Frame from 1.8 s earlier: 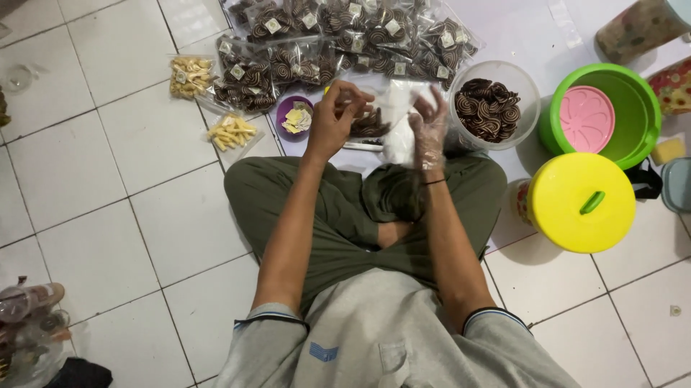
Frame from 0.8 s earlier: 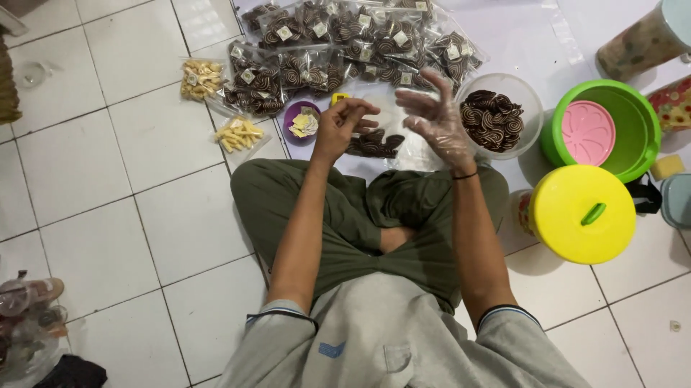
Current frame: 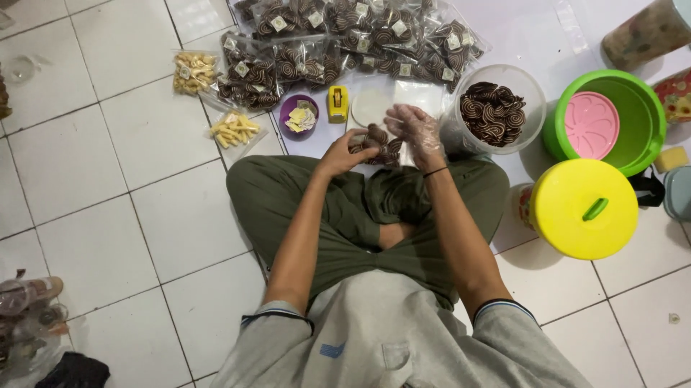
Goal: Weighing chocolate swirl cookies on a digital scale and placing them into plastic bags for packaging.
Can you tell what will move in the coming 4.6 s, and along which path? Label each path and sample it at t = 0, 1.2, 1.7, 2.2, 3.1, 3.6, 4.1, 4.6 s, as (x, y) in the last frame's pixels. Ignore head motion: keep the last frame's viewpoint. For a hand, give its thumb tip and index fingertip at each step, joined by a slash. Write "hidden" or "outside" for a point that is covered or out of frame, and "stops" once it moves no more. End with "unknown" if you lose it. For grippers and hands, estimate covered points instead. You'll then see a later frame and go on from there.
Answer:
clear plastic bag of chocolate swirl cookies: (377, 144) (376, 135) (375, 134) (382, 137) (385, 134) (377, 133) stops
left hand: (381, 151)/(369, 133) (353, 109)/(360, 111) (363, 116)/(362, 113) (374, 124)/(370, 112) (373, 119)/(374, 106) (365, 118)/(368, 116) (354, 120)/(365, 116) (359, 114)/(357, 112)

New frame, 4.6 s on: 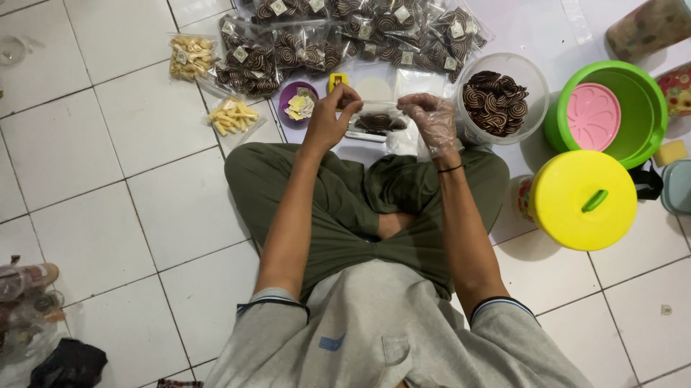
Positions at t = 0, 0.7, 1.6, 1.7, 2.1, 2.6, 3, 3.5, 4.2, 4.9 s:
clear plastic bag of chocolate swirl cookies: (379, 119) (376, 117) (374, 119) (375, 116) (378, 111) (377, 113) (380, 121) (373, 123) (401, 108) (394, 108)
left hand: (360, 102)/(359, 100) (363, 102)/(359, 96) (353, 104)/(361, 99) (360, 101)/(361, 96) (361, 93)/(362, 91) (370, 103)/(370, 94) (377, 103)/(375, 100) (368, 96)/(368, 98) (334, 101)/(329, 97) (336, 96)/(336, 100)
right hand: (403, 106)/(400, 97) (407, 104)/(397, 99) (403, 100)/(397, 96) (403, 102)/(397, 95) (401, 98)/(402, 91) (404, 94)/(397, 94) (395, 100)/(392, 98) (392, 93)/(392, 97) (422, 87)/(418, 89) (413, 89)/(411, 91)

